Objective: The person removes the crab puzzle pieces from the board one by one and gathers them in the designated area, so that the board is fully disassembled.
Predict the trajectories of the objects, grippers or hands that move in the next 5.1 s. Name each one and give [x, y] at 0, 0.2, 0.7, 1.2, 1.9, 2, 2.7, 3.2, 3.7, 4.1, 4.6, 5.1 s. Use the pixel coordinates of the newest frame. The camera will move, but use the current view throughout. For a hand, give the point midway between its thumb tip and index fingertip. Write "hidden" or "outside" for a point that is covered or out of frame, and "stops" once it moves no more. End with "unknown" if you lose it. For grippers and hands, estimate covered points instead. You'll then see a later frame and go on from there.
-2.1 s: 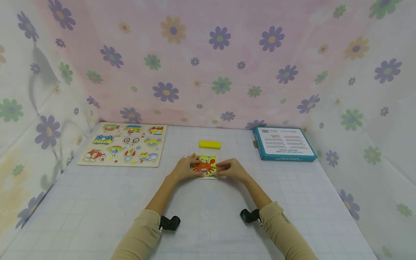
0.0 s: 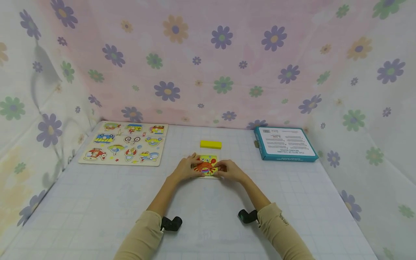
jigsaw piece with red crab legs: [215, 172] [215, 172] [217, 172] [242, 162] [250, 166] [250, 166] [251, 174] stops
right hand: [218, 171] [219, 171] [221, 172] [246, 163] [255, 165] [255, 166] [256, 175] [255, 177] [254, 175] [241, 162] [215, 167] [218, 165]

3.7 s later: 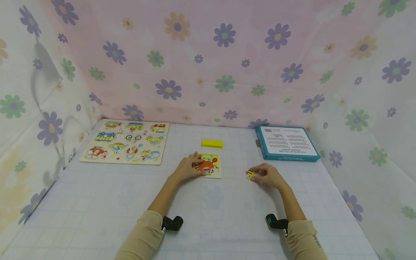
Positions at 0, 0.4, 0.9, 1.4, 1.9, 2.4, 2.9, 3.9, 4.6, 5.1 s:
jigsaw piece with red crab arm: [215, 165] [215, 165] [215, 164] [216, 164] [216, 164] [216, 164] [216, 163] [216, 164] [228, 159] [251, 162]
right hand: [256, 174] [243, 162] [216, 166] [219, 165] [221, 164] [220, 164] [219, 164] [218, 164] [234, 159] [257, 162]

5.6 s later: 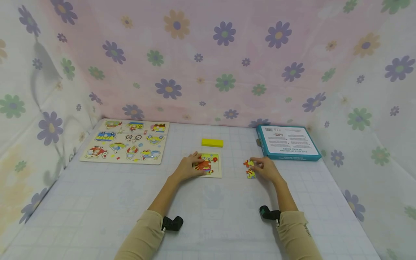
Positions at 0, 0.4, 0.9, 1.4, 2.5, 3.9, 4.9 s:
right hand: [255, 164] [257, 162] [236, 156] [216, 160] [218, 158] stops

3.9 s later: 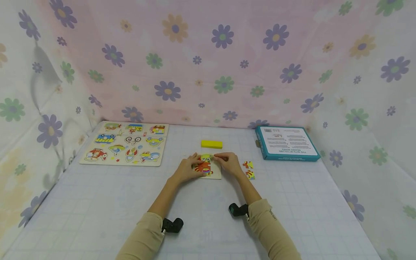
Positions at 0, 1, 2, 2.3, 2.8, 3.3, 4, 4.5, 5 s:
jigsaw piece with red crab claw: [214, 159] [215, 160] [248, 156] stops
right hand: [218, 157] [219, 160] [253, 155] [253, 154] [251, 153] [226, 155] [211, 158] stops

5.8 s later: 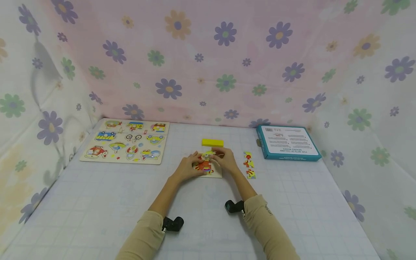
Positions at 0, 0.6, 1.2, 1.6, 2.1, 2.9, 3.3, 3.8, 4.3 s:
jigsaw piece with crab eyes: [209, 155] [240, 153] stops
right hand: [216, 152] [246, 152] [245, 154] [245, 153] [231, 155] [211, 162] stops

